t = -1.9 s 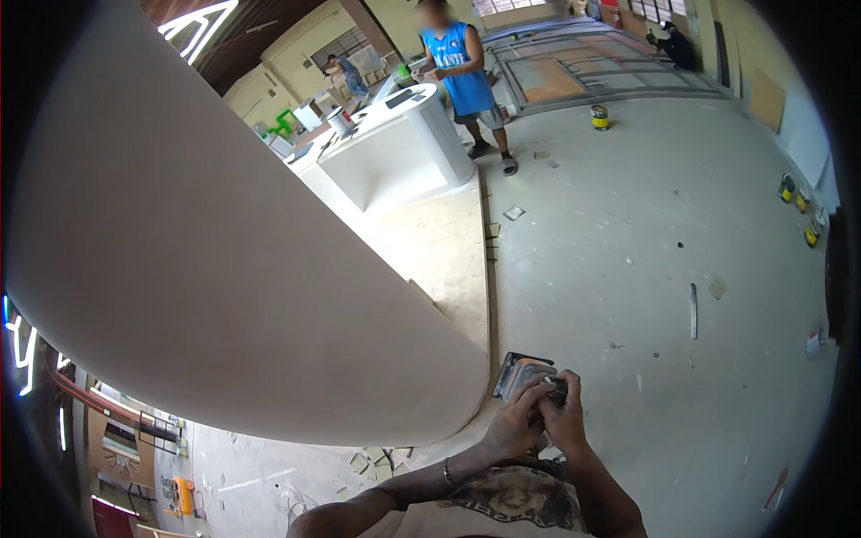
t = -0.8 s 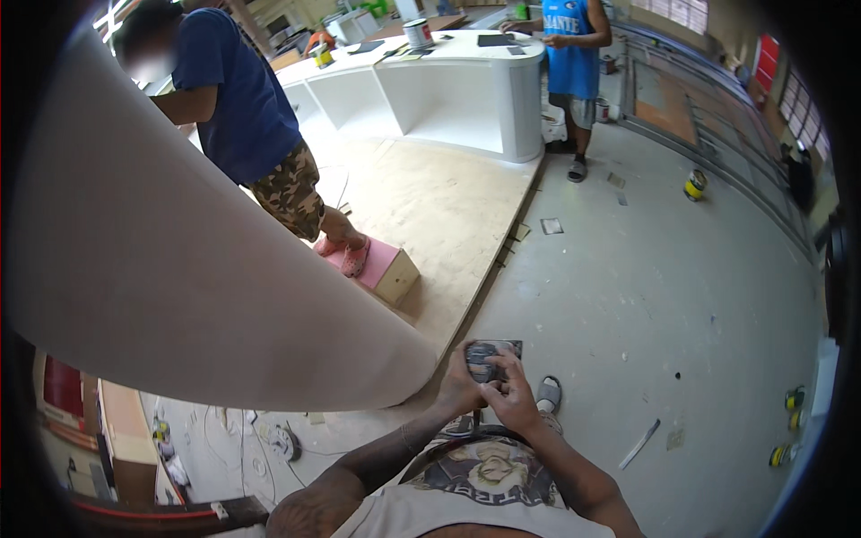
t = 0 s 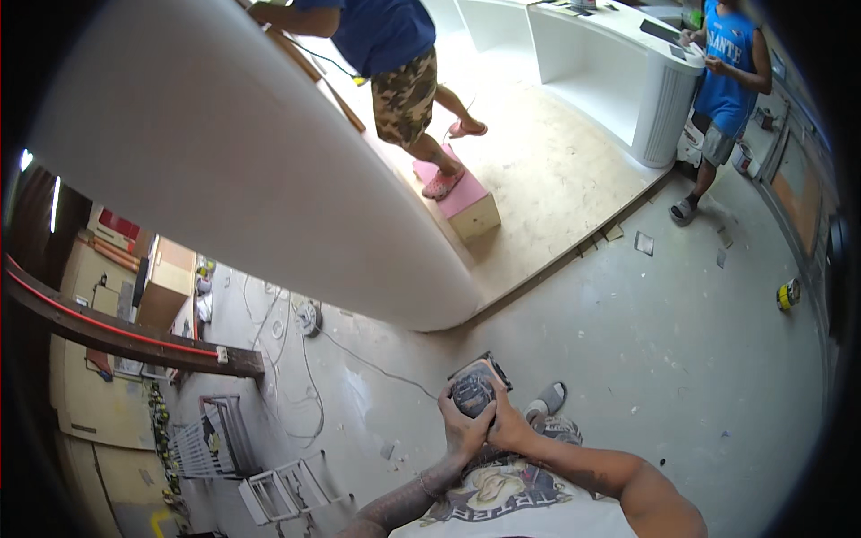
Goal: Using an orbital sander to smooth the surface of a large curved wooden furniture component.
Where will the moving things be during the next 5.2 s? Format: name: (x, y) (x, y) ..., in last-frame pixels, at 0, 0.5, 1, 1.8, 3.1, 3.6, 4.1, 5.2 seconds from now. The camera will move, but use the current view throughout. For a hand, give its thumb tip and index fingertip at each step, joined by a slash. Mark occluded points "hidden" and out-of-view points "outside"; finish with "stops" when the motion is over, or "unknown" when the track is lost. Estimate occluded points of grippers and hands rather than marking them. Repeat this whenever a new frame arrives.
orbital sander: (475, 386) (447, 463) (469, 506) hidden (701, 536) (652, 512) (488, 510) outside
round gray extension cord reel: (309, 319) (309, 319) (309, 319) (337, 383) (375, 500) (411, 494) stops
black sander power cord: (383, 371) (383, 371) (383, 371) (604, 409) (546, 490) (511, 464) (504, 449) (466, 488)
left hand: (490, 406)/(451, 387) (435, 476)/(432, 462) (432, 475)/(412, 457) (441, 480)/(439, 477) outside outside/(338, 537) (433, 516)/(428, 500) outside/(347, 526)
right hand: (479, 424)/(494, 378) (453, 489)/(462, 456) (491, 535)/(495, 511) unknown

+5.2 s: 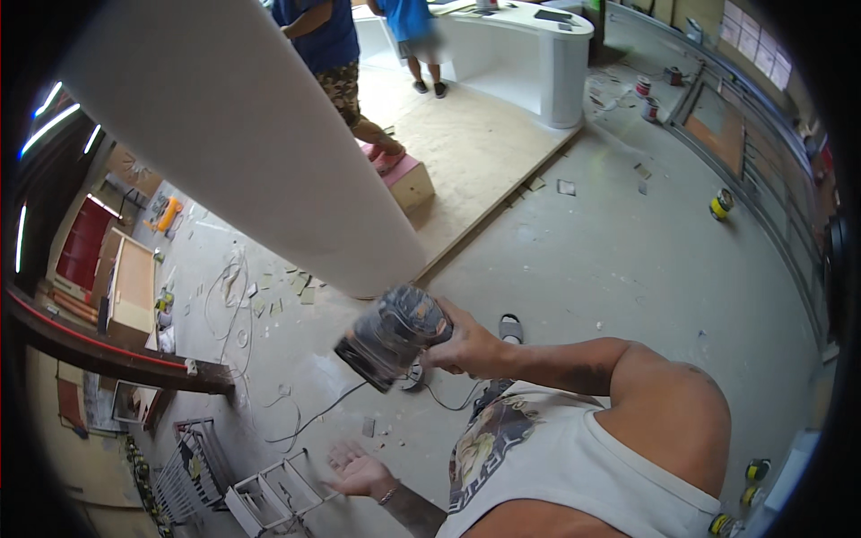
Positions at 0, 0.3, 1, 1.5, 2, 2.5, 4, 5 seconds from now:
orbital sander: (394, 336) (386, 388) (406, 358) (403, 379) (417, 396) (421, 388) outside outside
black sander power cord: (451, 405) (452, 405) (454, 407) (457, 414) hidden hidden (436, 521) (351, 487)
left hand: (319, 479)/(329, 453) (335, 422)/(357, 390) (353, 410)/(381, 365) (346, 410)/(374, 366) (386, 420)/(404, 391) (408, 433)/(409, 421) outside outside
right hand: (423, 365)/(410, 310) (425, 398)/(398, 348) (440, 373)/(411, 324) (440, 385)/(411, 339) (437, 411)/(420, 380) (441, 398)/(422, 357) outside (331, 471)/(331, 470)

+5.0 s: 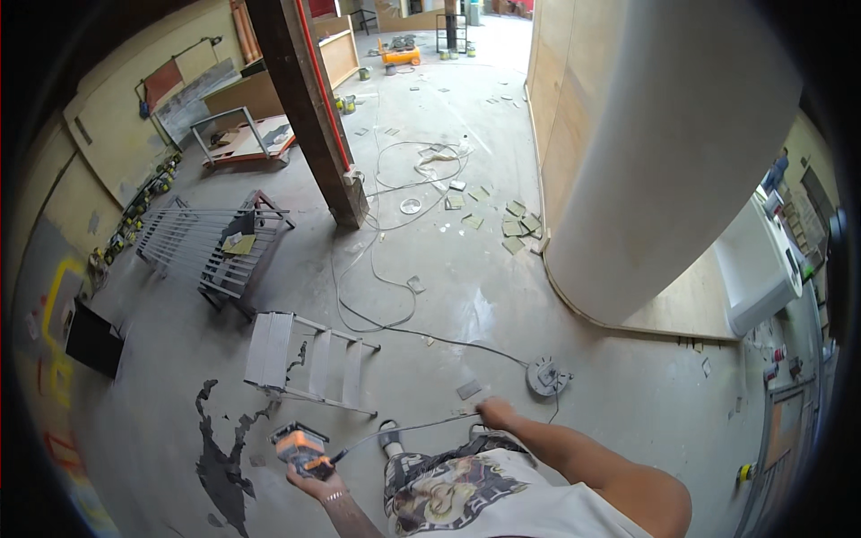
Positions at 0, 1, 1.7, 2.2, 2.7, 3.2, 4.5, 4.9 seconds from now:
orbital sander: (303, 451) (279, 362) hidden hidden hidden hidden (608, 399) hidden
black sander power cord: (417, 426) (408, 399) (498, 389) stops
left hand: (286, 466)/(294, 457) (269, 354)/(258, 364) (296, 340)/(284, 335) (478, 496)/(489, 488) unknown
right hand: (483, 416)/(478, 414) (468, 477)/(475, 477) (438, 487)/(438, 489) (462, 508)/(465, 506) outside outside (687, 461)/(684, 459) (698, 408)/(693, 407)

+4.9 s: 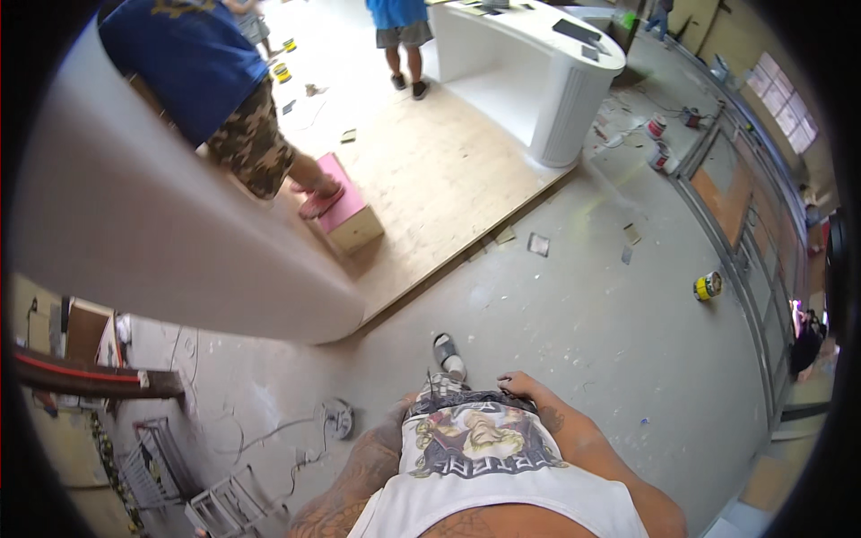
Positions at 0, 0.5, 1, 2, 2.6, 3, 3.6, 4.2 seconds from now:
left hand: (427, 393)/(426, 397) (434, 275)/(438, 282) (445, 260)/(439, 255) (403, 170)/(407, 176) (406, 142)/(402, 148) (383, 104)/(382, 114) (447, 77)/(446, 85) (545, 113)/(540, 119)
right hand: (497, 386)/(496, 380) (541, 322)/(538, 329) (572, 223)/(571, 228) (496, 114)/(496, 119) (507, 108)/(509, 113) (442, 73)/(442, 76) (503, 141)/(504, 148) (573, 246)/(570, 250)

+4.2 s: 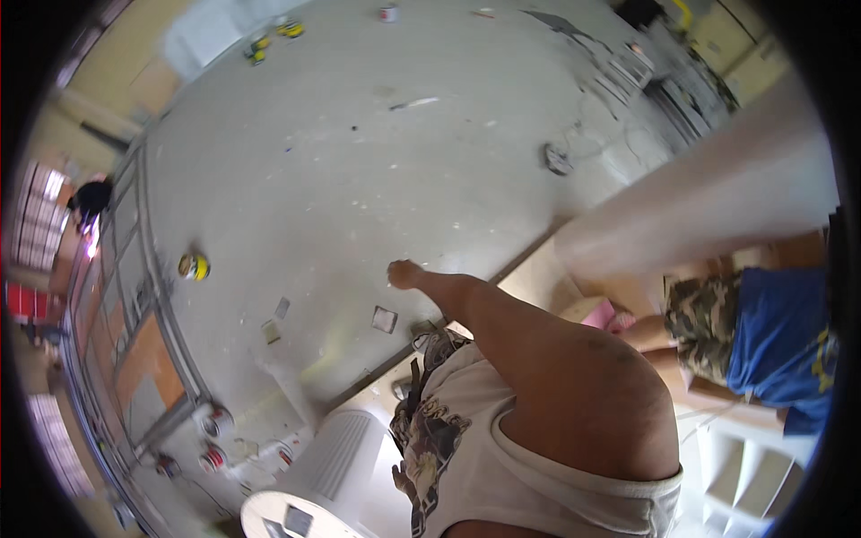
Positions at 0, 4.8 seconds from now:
right hand: (393, 283)/(394, 283) outside

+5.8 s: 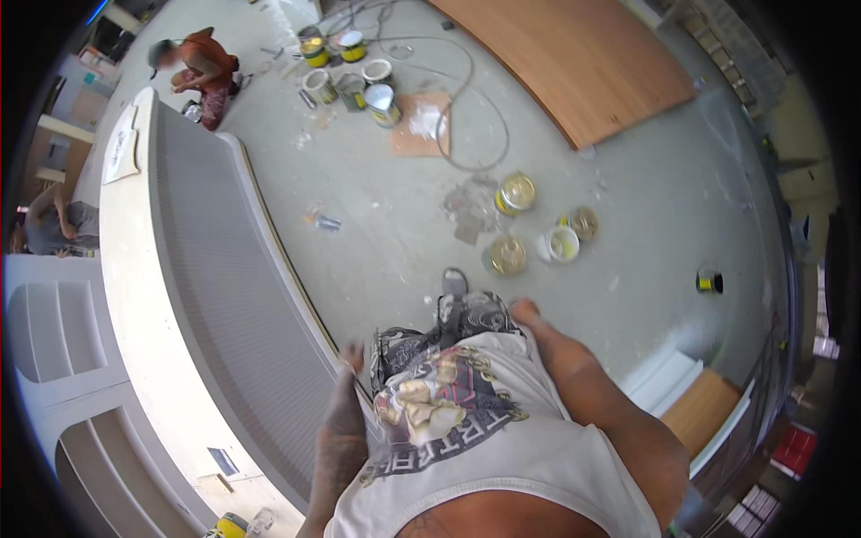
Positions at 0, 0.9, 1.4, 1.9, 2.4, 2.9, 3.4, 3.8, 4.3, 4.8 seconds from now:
left hand: (369, 343)/(361, 334) (283, 162)/(286, 168) (299, 174)/(302, 183) (277, 126)/(279, 132) (253, 130)/(258, 136) (245, 105)/(247, 114) (233, 67)/(236, 71) (256, 62)/(257, 66) (272, 37)/(273, 41) (305, 23)/(306, 25)
right hand: (510, 305)/(513, 306) (426, 113)/(425, 117) (406, 116)/(408, 119) (312, 40)/(314, 42) (281, 65)/(285, 68) (296, 54)/(301, 54) (306, 24)/(308, 27) (321, 63)/(322, 68) (307, 59)/(309, 63) (334, 42)/(334, 41)

